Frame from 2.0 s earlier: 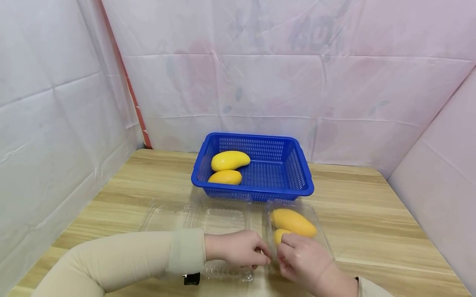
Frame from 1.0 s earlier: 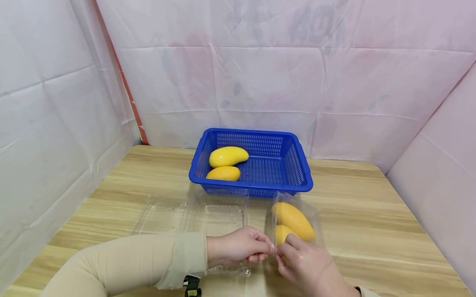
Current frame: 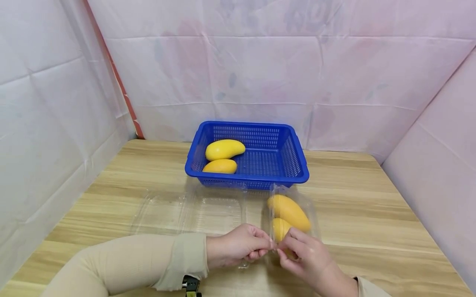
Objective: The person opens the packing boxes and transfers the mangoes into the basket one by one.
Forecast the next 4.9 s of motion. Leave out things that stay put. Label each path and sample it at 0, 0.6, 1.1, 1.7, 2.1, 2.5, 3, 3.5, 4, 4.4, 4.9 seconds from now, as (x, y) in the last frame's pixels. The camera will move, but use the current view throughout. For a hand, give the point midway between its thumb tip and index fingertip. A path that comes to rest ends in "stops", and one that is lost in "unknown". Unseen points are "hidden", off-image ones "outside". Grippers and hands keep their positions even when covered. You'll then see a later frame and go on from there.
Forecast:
clear plastic clamshell box: (293, 225) (292, 225) (292, 226) (292, 232) (295, 233) (295, 234) (295, 235) (296, 235) (296, 236) (295, 234) (290, 232)
left hand: (282, 253) (279, 254) (275, 221) (271, 207) (274, 205) (274, 206) (278, 207) (279, 207) (279, 207) (278, 204) (269, 201)
right hand: (288, 256) (293, 256) (295, 258) (290, 270) (284, 203) (278, 201) (284, 201) (282, 203) (284, 204) (284, 201) (302, 184)

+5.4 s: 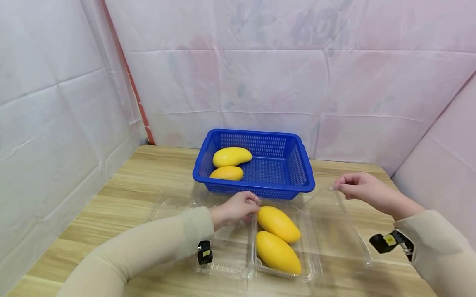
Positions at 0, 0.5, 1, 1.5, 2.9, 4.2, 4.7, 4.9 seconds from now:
yellow mango: (278, 252) (278, 252) (278, 252) (278, 252) (278, 252) (269, 248) stops
left hand: (269, 209) (264, 209) (263, 209) (263, 208) (212, 171) (212, 168) unknown
right hand: (346, 191) (363, 200) (366, 210) (362, 218) (338, 219) (278, 256) (274, 250) (275, 250)

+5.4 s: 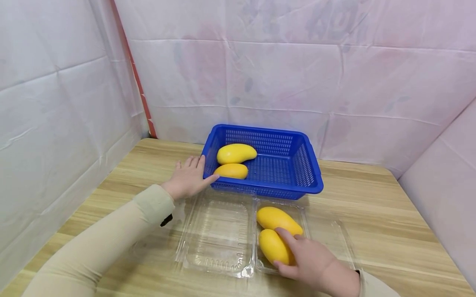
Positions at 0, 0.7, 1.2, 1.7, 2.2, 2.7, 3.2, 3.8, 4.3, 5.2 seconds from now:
yellow mango: (277, 249) (280, 245) (283, 232) (280, 225) (280, 224) (280, 220) (280, 209) (285, 187) (286, 176) (284, 167)
right hand: (282, 251) (286, 246) (290, 233) (288, 224) (289, 227) (290, 224) (290, 215) (295, 193) (297, 181) (295, 172)

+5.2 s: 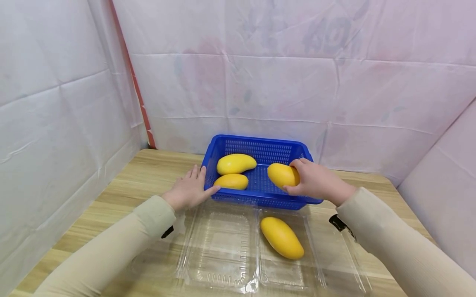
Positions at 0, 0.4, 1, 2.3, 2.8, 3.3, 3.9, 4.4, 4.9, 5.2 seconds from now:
yellow mango: (285, 176) (282, 174) (280, 168) (273, 160) (275, 161) (275, 164) (275, 166) stops
right hand: (296, 181) (293, 177) (291, 172) (281, 161) (282, 162) (281, 166) stops

